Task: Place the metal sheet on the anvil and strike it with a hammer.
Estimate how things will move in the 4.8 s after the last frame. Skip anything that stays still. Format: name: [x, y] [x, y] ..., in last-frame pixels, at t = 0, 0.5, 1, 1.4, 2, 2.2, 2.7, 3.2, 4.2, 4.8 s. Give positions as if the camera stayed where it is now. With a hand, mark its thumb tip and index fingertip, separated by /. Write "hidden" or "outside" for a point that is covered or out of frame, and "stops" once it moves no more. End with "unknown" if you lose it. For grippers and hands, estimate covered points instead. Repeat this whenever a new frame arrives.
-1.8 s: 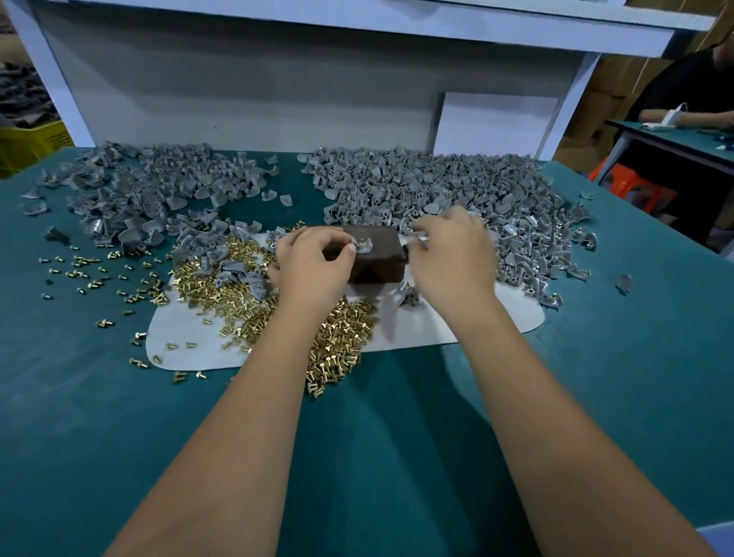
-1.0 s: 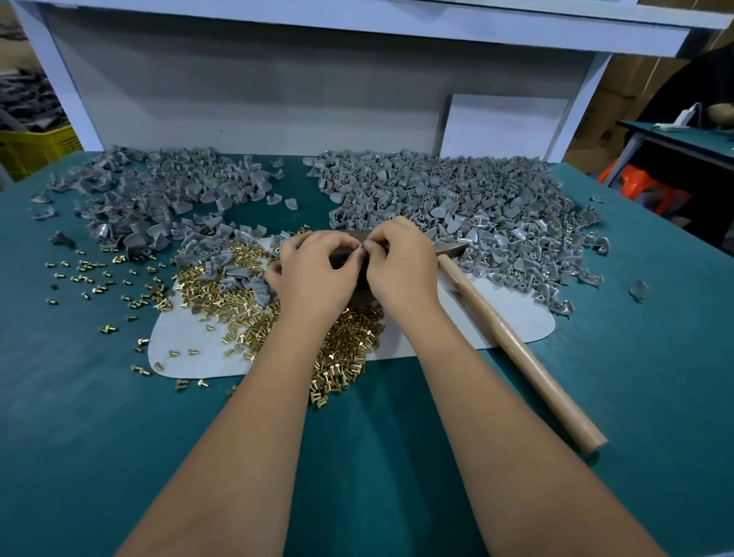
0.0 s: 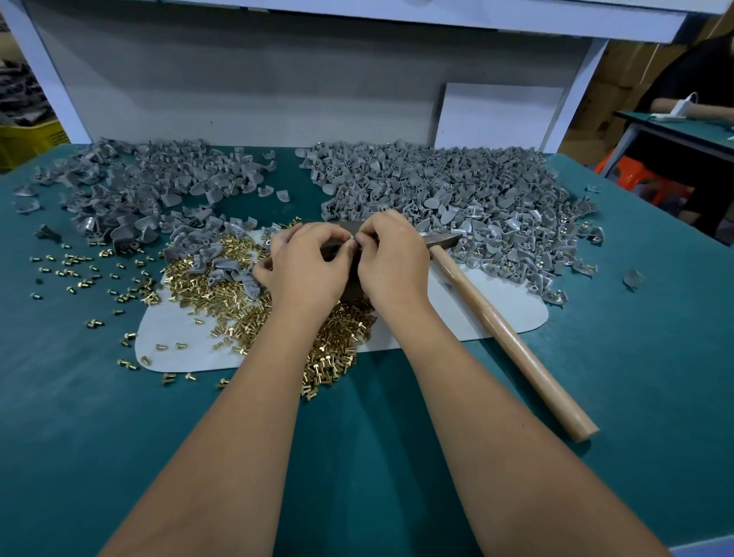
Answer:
wooden-handled hammer: [498, 327] [498, 327] [496, 322] [499, 280] [484, 291] [475, 273] [465, 297] [513, 304] [495, 335] [495, 335]
right hand: [368, 233]/[361, 242] [368, 233]/[359, 241] [452, 273]/[466, 265] [449, 234]/[446, 196] [420, 246]/[382, 173] [424, 236]/[396, 159] [410, 274]/[387, 193] [474, 265]/[467, 192] [353, 224]/[354, 238] [365, 229]/[362, 240]

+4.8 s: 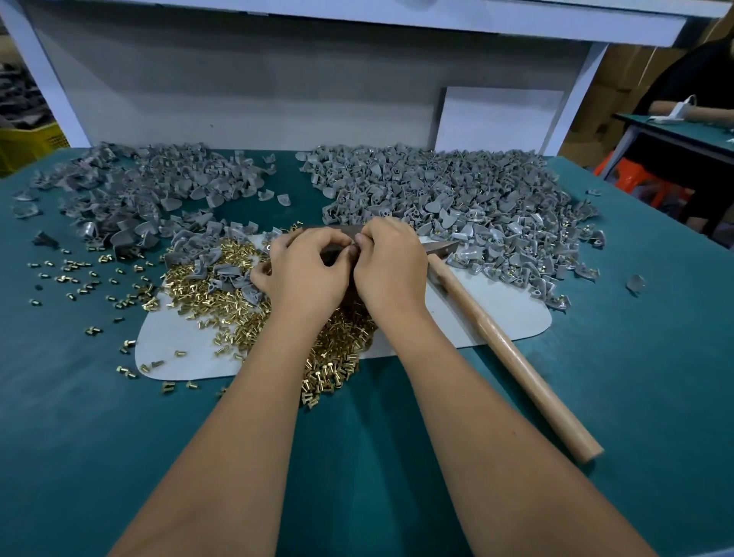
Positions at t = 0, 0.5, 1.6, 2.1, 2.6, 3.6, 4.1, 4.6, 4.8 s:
wooden-handled hammer: [498, 341] [498, 341] [508, 283] [491, 269] [468, 311] [472, 307] [469, 312] [514, 312] [505, 322]
right hand: [368, 234]/[364, 246] [368, 236]/[367, 249] [454, 231]/[452, 191] [415, 224]/[373, 156] [415, 259]/[376, 189] [417, 268]/[380, 197] [412, 270]/[378, 200] [466, 260]/[464, 194] [462, 270]/[467, 230]

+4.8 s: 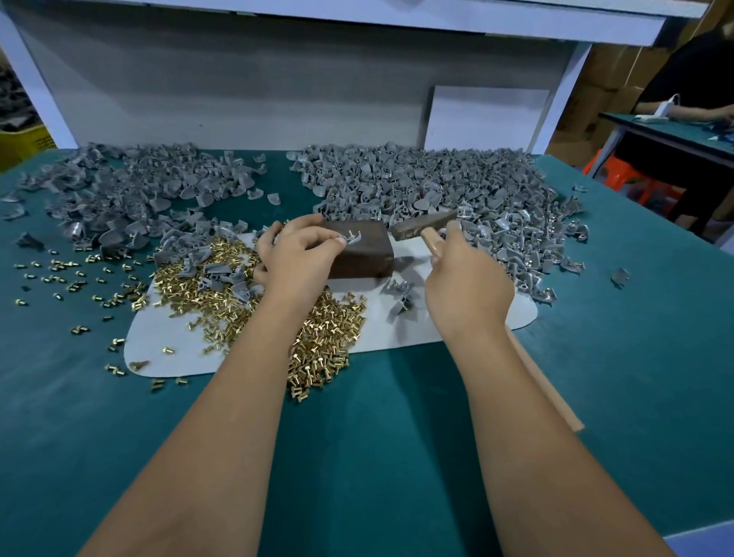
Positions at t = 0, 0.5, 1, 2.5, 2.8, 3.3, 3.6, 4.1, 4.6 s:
small grey metal piece: hidden hidden hidden [343, 230] [336, 230] [327, 228] [326, 240] [329, 232] [337, 235]
left hand: [340, 236]/[348, 242] [353, 238]/[354, 240] [316, 230]/[331, 218] [339, 235]/[337, 212] [332, 227]/[334, 219] [326, 218]/[327, 226] [319, 233]/[343, 236] [323, 231]/[331, 234] [324, 226]/[326, 229]
right hand: [450, 264]/[455, 225] [368, 241]/[372, 214] [423, 180]/[466, 151] [349, 239]/[343, 236] [371, 231]/[370, 234] [334, 262]/[330, 259] [341, 254]/[333, 250] [353, 234]/[352, 237] [370, 240]/[359, 233]

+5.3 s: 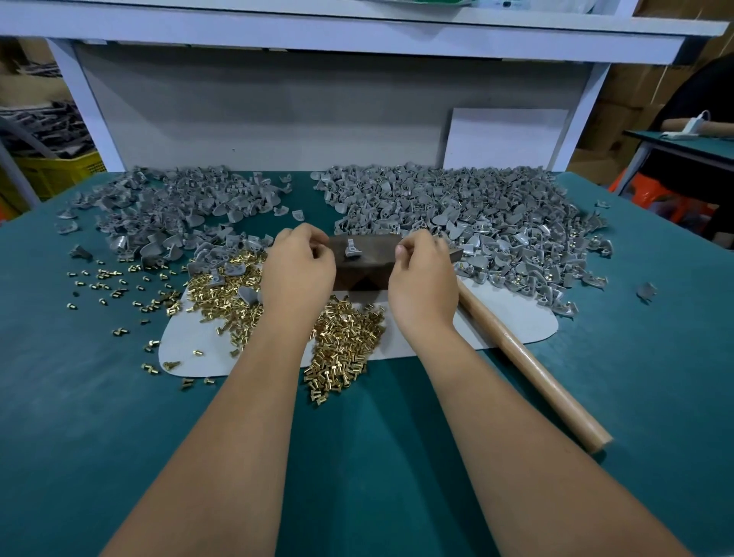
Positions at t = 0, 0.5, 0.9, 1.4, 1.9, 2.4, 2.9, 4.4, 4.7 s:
small grey metal piece: [352, 248] [350, 258] [366, 261] stops
left hand: [314, 243]/[323, 236] [333, 260]/[355, 225] [357, 262]/[363, 244] [359, 269]/[360, 241] [360, 265]/[358, 241] [359, 263]/[358, 240] [360, 264]/[359, 243] [358, 266]/[359, 248] [358, 265]/[362, 253]
right hand: [406, 241]/[401, 247] [389, 245]/[384, 247] [382, 255]/[372, 232] [375, 260]/[353, 215] [377, 259]/[347, 208] [380, 251]/[362, 215] [360, 254]/[360, 261] stops

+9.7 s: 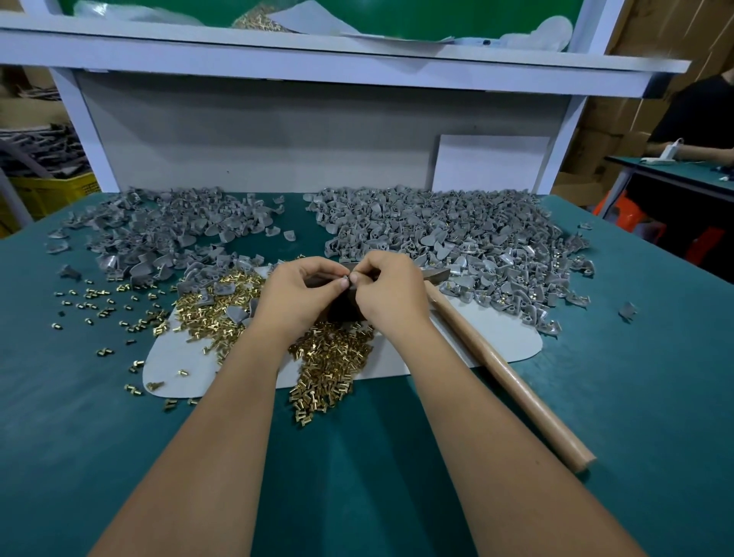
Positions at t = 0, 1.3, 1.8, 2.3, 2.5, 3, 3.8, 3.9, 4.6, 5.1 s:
wooden-handled hammer: [486, 359] [486, 359] [486, 359] [486, 359] [486, 359] [501, 343] [467, 330] [466, 327] [498, 329] [499, 356]
left hand: [347, 284]/[351, 275] [349, 282]/[353, 274] [347, 282]/[355, 274] [345, 281]/[351, 274] [349, 280]/[351, 272] [352, 279]/[354, 276] [346, 272]/[351, 273] stops
right hand: [355, 273]/[352, 282] [354, 272]/[350, 280] [354, 272]/[353, 281] [372, 250]/[364, 238] [423, 255]/[417, 269] [452, 306]/[455, 301] [406, 289]/[379, 230] [408, 285]/[390, 221] [452, 283]/[438, 226] [396, 270]/[397, 260]

